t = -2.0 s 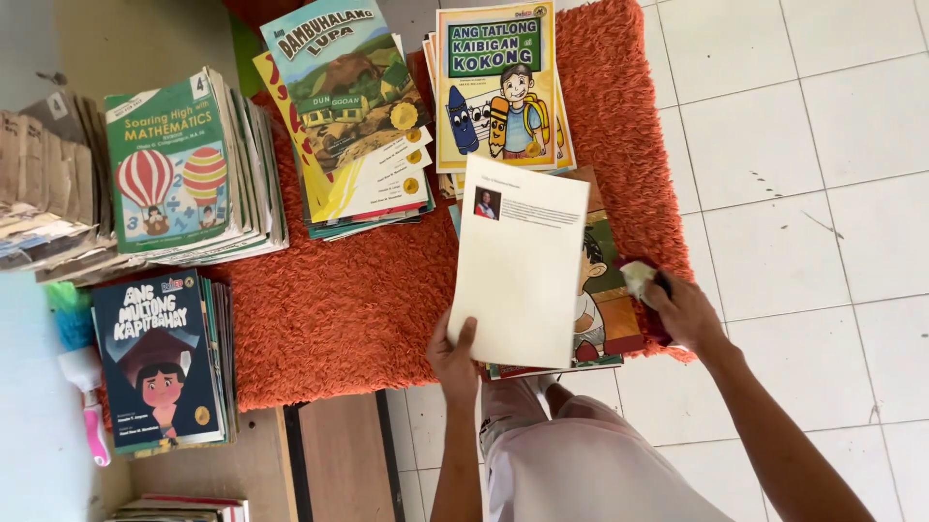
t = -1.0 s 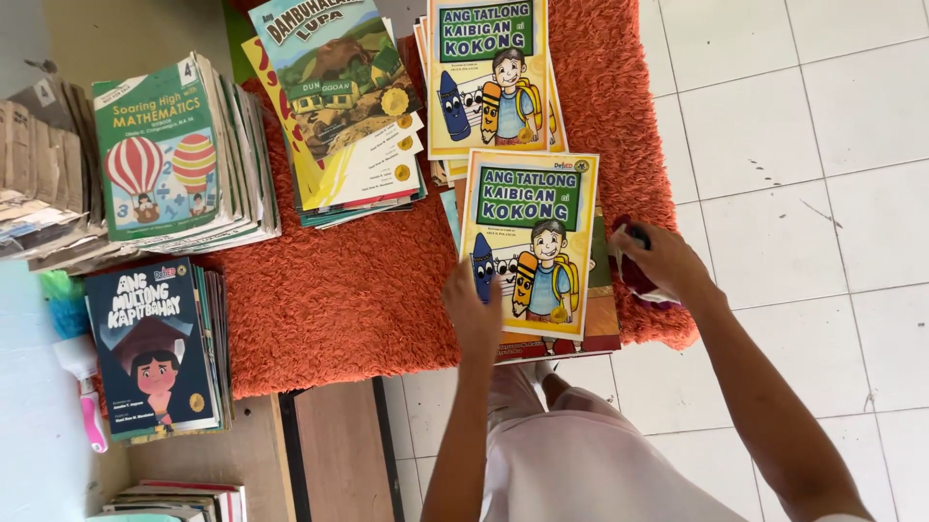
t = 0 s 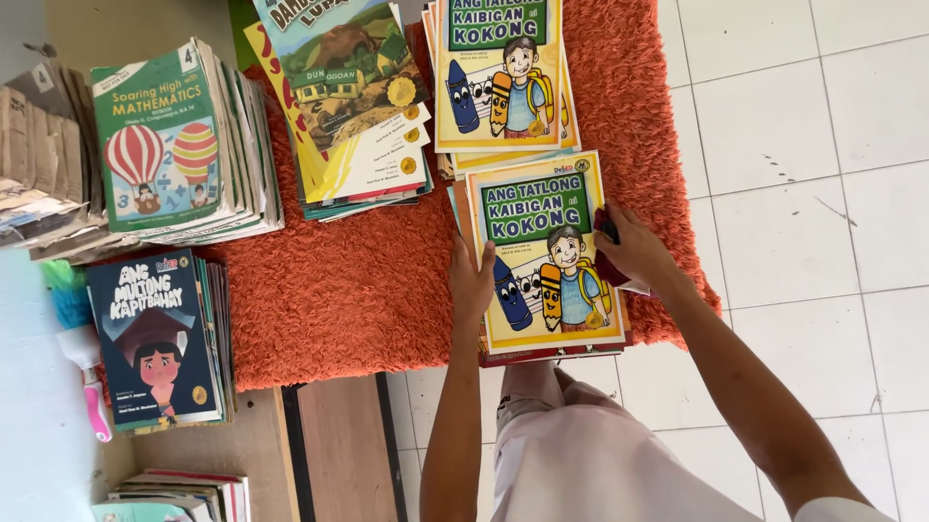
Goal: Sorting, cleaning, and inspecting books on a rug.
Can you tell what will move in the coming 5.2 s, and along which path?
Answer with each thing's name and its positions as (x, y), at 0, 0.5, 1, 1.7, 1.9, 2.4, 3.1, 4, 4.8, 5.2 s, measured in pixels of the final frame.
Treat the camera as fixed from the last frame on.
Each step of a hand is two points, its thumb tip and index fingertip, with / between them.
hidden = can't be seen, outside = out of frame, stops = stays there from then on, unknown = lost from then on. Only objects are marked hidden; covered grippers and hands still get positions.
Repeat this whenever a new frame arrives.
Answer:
yellow Kokong storybook: (499, 67) (499, 67) (499, 67) (499, 67) (502, 62) (479, 36) (547, 209) (545, 207) (554, 210) (464, 141)
maroon, white and navy cleaning cloth: (613, 252) (615, 253) (610, 253) (622, 256) (621, 256) (619, 252) (516, 252) (516, 135) (628, 127) (650, 231)
left hand: (490, 245)/(458, 237) (499, 243)/(455, 225) (488, 247)/(457, 228) (478, 152)/(460, 134) (489, 138)/(447, 112) (447, 118)/(435, 106) (497, 289)/(491, 250) (497, 276)/(492, 255) (503, 273)/(494, 257) (444, 292)/(426, 249)
right hand: (594, 239)/(608, 211) (581, 243)/(601, 203) (580, 244)/(604, 204) (585, 254)/(600, 207) (588, 253)/(601, 209) (604, 237)/(611, 221) (507, 288)/(480, 253) (490, 165)/(482, 131) (604, 129)/(639, 91) (655, 226)/(673, 203)

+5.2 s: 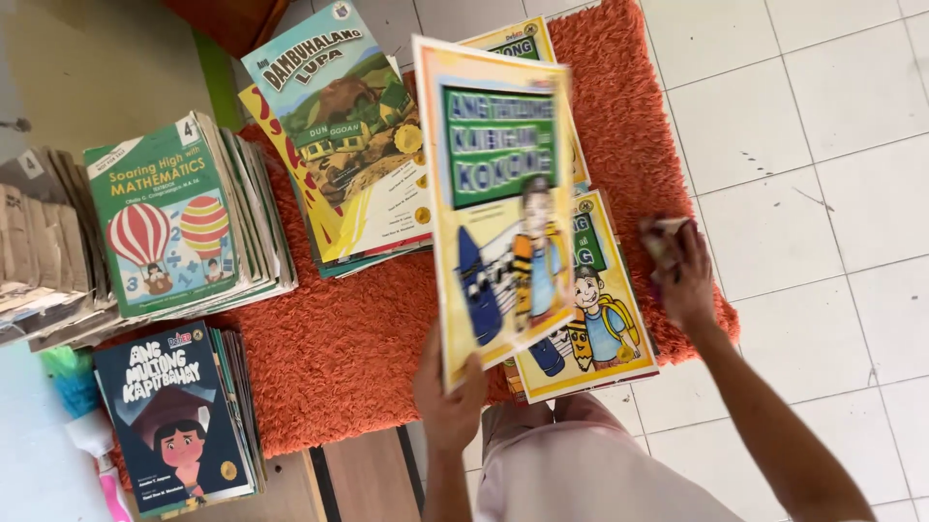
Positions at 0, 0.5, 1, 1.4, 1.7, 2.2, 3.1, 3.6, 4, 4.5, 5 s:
yellow Kokong storybook: (498, 207) (535, 293) (530, 281) (541, 277) (537, 275) (539, 281) (520, 295) (595, 300) (582, 297) (576, 296) (571, 298)
maroon, white and navy cleaning cloth: (666, 251) (674, 248) (570, 315) (556, 249) (513, 306) (502, 298) (672, 276) (676, 276) stops
left hand: (484, 356)/(460, 313) (574, 374)/(579, 344) (599, 362)/(597, 354) (612, 356)/(620, 336) (609, 355)/(614, 338) (614, 359)/(619, 338) (544, 431)/(529, 426) (535, 398)/(521, 387) (563, 401)/(546, 392) (544, 321)/(504, 305) (530, 307)/(492, 290)
right hand: (676, 249)/(689, 223) (661, 263)/(665, 233) (570, 338)/(556, 308) (555, 281)/(538, 251) (517, 335)/(483, 317) (509, 333)/(462, 321) (673, 283)/(651, 248) (687, 236)/(660, 238) (612, 257)/(620, 218) (611, 277)/(629, 235) (602, 282)/(625, 239)

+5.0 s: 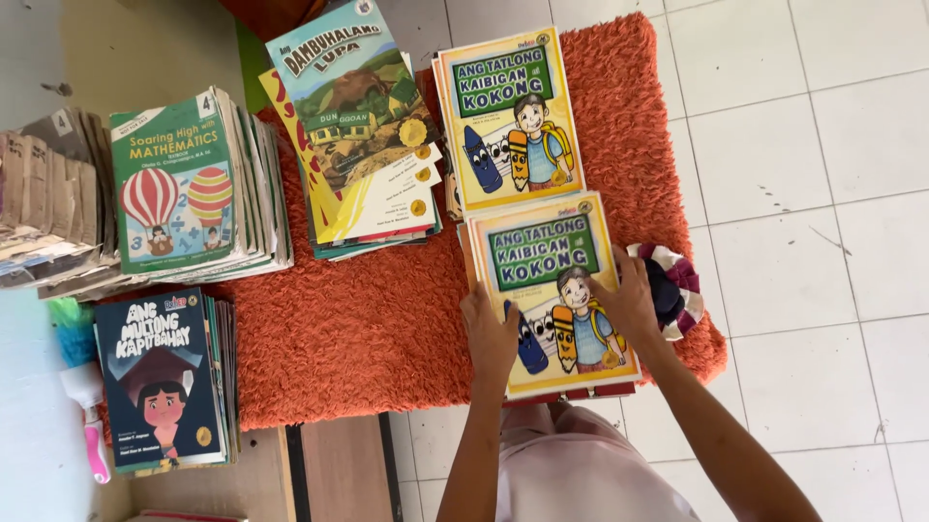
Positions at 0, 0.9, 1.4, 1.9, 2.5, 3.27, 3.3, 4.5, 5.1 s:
yellow Kokong storybook: (511, 117) (511, 117) (511, 117) (511, 117) (522, 108) (514, 114) (514, 113) (568, 269) (560, 271)
maroon, white and navy cleaning cloth: (665, 290) (665, 290) (665, 290) (665, 290) (665, 290) (665, 290) (665, 290) (711, 240) (520, 246)
left hand: (514, 301)/(480, 282) (495, 294)/(465, 281) (505, 287)/(467, 274) (542, 209)/(526, 187) (586, 194)/(576, 201) (510, 173)/(453, 142) (508, 173)/(452, 142) (508, 309)/(494, 287) (512, 313)/(498, 294)
right hand: (588, 285)/(615, 246) (587, 288)/(612, 257) (585, 284)/(613, 247) (585, 286)/(619, 248) (584, 386)/(583, 342) (582, 395)/(589, 348) (582, 394)/(590, 347) (681, 258)/(696, 220) (512, 267)/(496, 226)

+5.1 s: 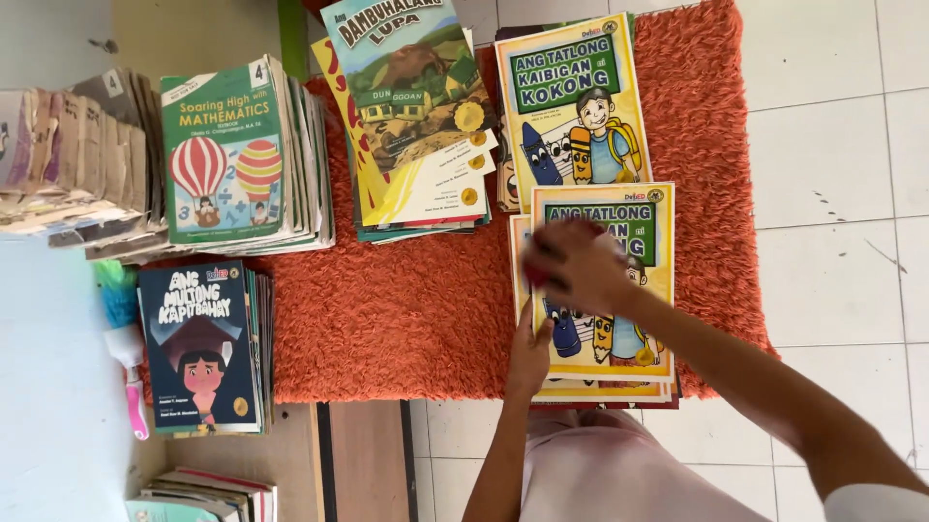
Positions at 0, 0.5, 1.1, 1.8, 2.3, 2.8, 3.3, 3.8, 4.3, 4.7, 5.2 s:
yellow Kokong storybook: (602, 281) (608, 280) (604, 280) (664, 232) (581, 288) (571, 283) (579, 281) (577, 284) (525, 271) (603, 308) (594, 307)
maroon, white and navy cleaning cloth: (566, 255) (614, 218) (658, 335) (724, 348) (728, 337) (614, 245) (547, 241) (703, 216) (719, 237) stops
left hand: (547, 321)/(533, 298) (552, 317)/(535, 299) (549, 321)/(532, 297) (612, 353)/(626, 344) (593, 381)/(613, 357) (591, 375)/(601, 350) (591, 379)/(606, 352) (581, 375)/(603, 351) (520, 403)/(539, 434) (574, 393)/(551, 369) (540, 399)/(550, 396)
right hand: (553, 275)/(540, 230) (566, 248)/(558, 231) (615, 331)/(623, 297) (713, 319)/(724, 297) (716, 312)/(721, 292) (579, 266)/(561, 229) (529, 276)/(499, 263) (691, 265)/(701, 234) (715, 330)/(730, 301) (674, 316)/(659, 288) (663, 330)/(665, 309)

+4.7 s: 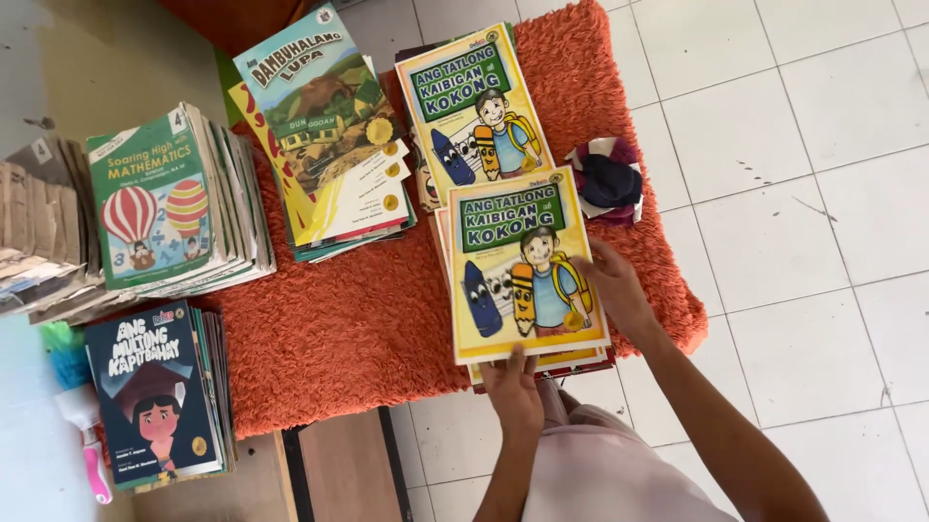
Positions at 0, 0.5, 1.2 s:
yellow Kokong storybook: (525, 265) (525, 272) (525, 287)
left hand: (515, 350)/(494, 335) (490, 367)/(500, 363) (471, 304)/(433, 294)
right hand: (584, 258)/(571, 239) (589, 281)/(591, 265) (595, 273)/(601, 252)

